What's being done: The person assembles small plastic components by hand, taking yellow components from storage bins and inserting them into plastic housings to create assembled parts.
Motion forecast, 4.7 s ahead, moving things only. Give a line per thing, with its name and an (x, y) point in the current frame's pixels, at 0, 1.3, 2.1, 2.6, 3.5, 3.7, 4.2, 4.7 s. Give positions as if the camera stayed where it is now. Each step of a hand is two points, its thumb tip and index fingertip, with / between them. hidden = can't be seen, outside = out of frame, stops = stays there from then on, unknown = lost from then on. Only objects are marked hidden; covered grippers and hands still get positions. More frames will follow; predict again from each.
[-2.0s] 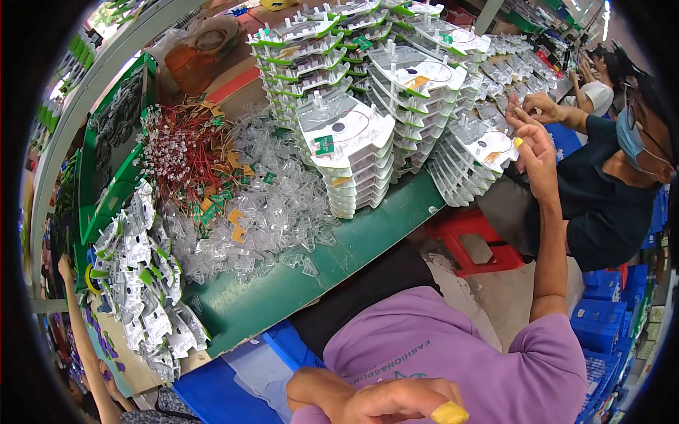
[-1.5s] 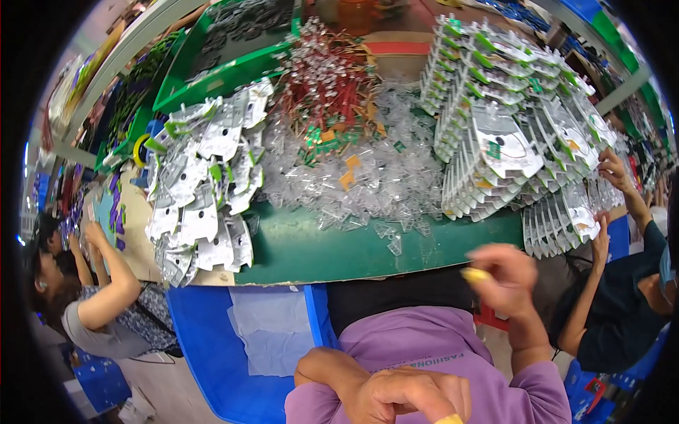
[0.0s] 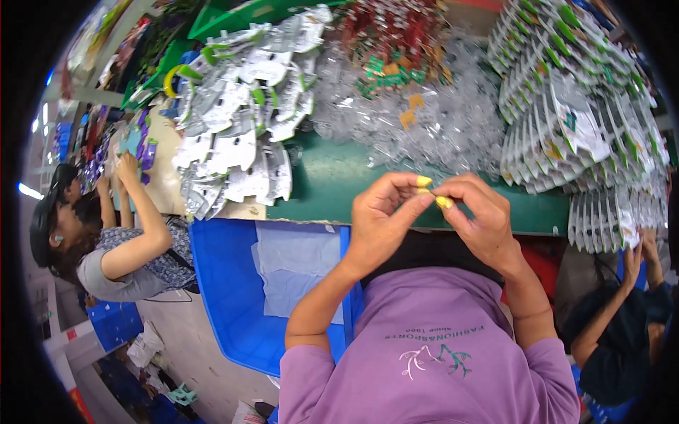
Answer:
white and grey plastic housing: hidden (321, 115) (382, 223) (383, 221) (390, 225) stops
small circuit board with wired LED: hidden (443, 203) hidden hidden hidden hidden hidden (396, 235)
clear plastic insert: hidden hidden hidden (349, 202) (393, 196) stops
left hand: (427, 200)/(425, 184) (308, 144)/(309, 134) (381, 179)/(379, 167) (343, 189)/(344, 179) (386, 225)/(390, 209) (390, 224)/(390, 208) (388, 220)/(405, 187) (392, 219)/(404, 184)
right hand: (443, 202)/(442, 192) (448, 197)/(445, 190) (416, 225)/(401, 211) (417, 223)/(408, 213) (415, 214)/(410, 208) (417, 214)/(417, 205) (424, 232)/(417, 214) (419, 244)/(406, 232)

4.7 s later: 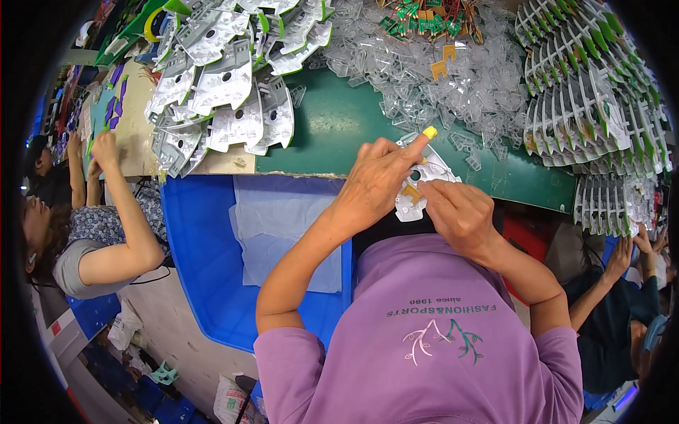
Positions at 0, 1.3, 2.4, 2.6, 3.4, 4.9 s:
white and grey plastic housing: (420, 177) (538, 207) (639, 211) stops
small circuit board with wired LED: hidden hidden hidden (423, 20) (474, 85) (475, 151)
clear plastic insert: (412, 143) (541, 174) hidden hidden hidden hidden
left hand: (405, 174)/(427, 134) (400, 147)/(412, 117) (436, 188)/(445, 175) (418, 188)/(424, 174) (438, 116)/(439, 102) outside
right hand: (435, 204)/(424, 189) (568, 236)/(578, 222) (474, 88)/(475, 78) (445, 32)/(449, 31) (485, 77)/(484, 72) (448, 113)/(449, 107)

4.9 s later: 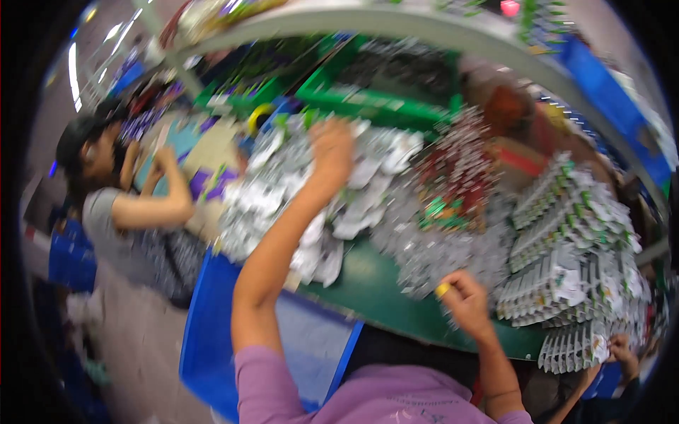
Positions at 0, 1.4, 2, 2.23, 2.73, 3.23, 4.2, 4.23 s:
white and grey plastic housing: hidden (392, 327) (406, 331) (408, 332) (409, 333) (410, 331) (417, 336) (414, 335)
small circuit board with wired LED: (450, 318) (448, 313) (459, 325) (462, 326) hidden hidden (405, 341) (403, 341)
clear plastic insert: hidden hidden (375, 301) (377, 301) (412, 311) (417, 313) hidden hidden
left hand: (344, 152)/(355, 133) (402, 295)/(409, 287) (361, 304)/(366, 298) (378, 304)/(377, 294) (394, 332)/(406, 321) (401, 328)/(409, 304) (396, 323)/(413, 300) (395, 322)/(411, 300)
right hand: (438, 290)/(440, 286) (408, 332)/(405, 323) (423, 335)/(416, 325) (425, 333)/(417, 323) (423, 333)/(418, 326) (423, 343)/(425, 328) (435, 346)/(440, 337) (433, 345)/(437, 335)

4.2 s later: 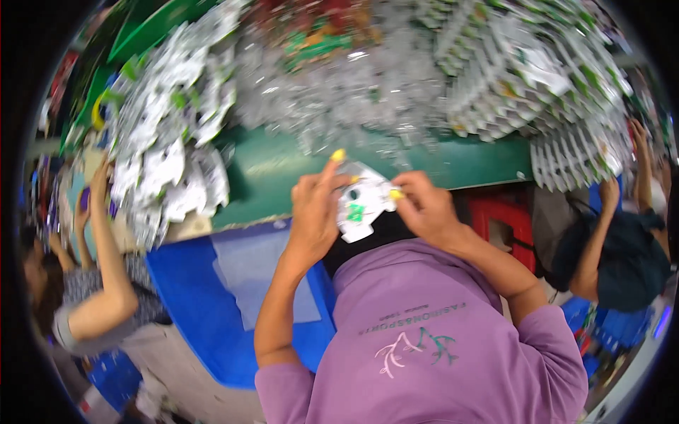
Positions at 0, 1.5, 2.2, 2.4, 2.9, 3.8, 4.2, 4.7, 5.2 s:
white and grey plastic housing: (363, 199) (510, 167) stops
white and grey plastic housing: hidden hidden hidden hidden (129, 118) (347, 180) (350, 193) (347, 191) (351, 195)
small circuit board with wired LED: (355, 213) (506, 177) stops
small circuit board with wired LED: hidden (397, 149) (393, 146) (392, 145) (390, 143) (418, 156) (429, 161) hidden hidden
clear plastic insert: hidden hidden hidden hidden hidden hidden hidden (296, 152) (349, 167)
left hand: (335, 194)/(336, 157) (337, 157)/(338, 135) (366, 165)/(356, 143) (358, 164)/(351, 141) (166, 127)/(160, 99) (353, 227)/(355, 221) (330, 192)/(329, 181) (286, 172)/(281, 158) (333, 203)/(339, 185)
right hand: (397, 199)/(396, 185) (400, 138)/(395, 130) (384, 166)/(378, 156) (373, 166)/(367, 160) (387, 130)/(385, 127) (388, 181)/(385, 172) (384, 194)/(374, 188) (383, 191)/(364, 179) (381, 187)/(365, 180)

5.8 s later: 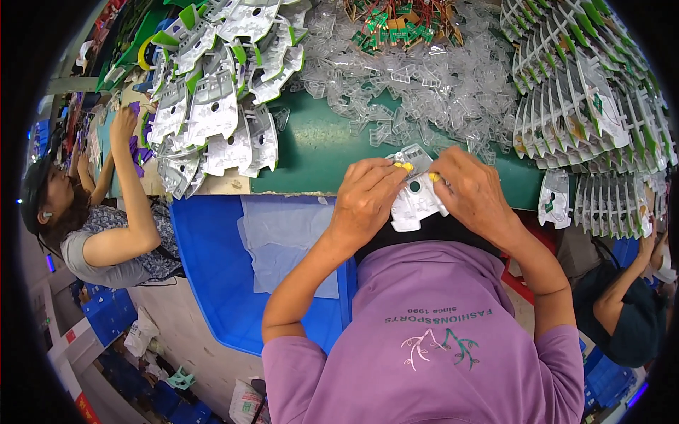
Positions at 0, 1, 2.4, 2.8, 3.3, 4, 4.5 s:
white and grey plastic housing: (416, 189) (415, 189) (563, 200) stops
small circuit board with wired LED: hidden hidden hidden (461, 26) (452, 77) (433, 155) (432, 153)
left hand: (398, 188)/(405, 174) (397, 183)/(417, 144) (410, 176)/(415, 157) (413, 178)/(418, 163) (413, 174)/(420, 160) (410, 142)/(413, 117) (415, 155)/(415, 140)
right hand: (440, 183)/(439, 172) (440, 221)/(433, 209) (452, 23)/(450, 14) (476, 22)/(471, 8) unknown

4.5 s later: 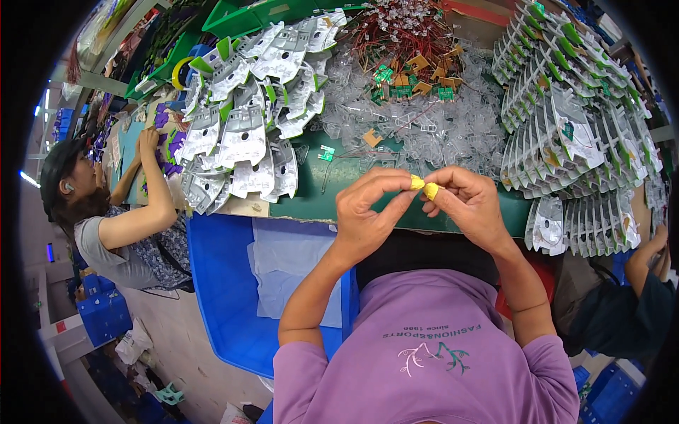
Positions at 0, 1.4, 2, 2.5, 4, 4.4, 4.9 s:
white and grey plastic housing: hidden (244, 77) (395, 221) (393, 229) (399, 230) stops
small circuit board with wired LED: (424, 191) hidden hidden hidden hidden hidden (421, 243)
left hand: (411, 192)/(410, 180) (240, 95)/(243, 83) (392, 249)/(394, 235) (390, 181)/(383, 168) (392, 226)/(400, 190) (390, 227)/(408, 192) (391, 225)/(404, 188)
right hand: (431, 192)/(421, 180) (433, 188)/(433, 183) (410, 222)/(412, 216) (416, 230)/(406, 221) (421, 225)/(424, 224) (437, 243)/(421, 234) (422, 257)/(413, 245)

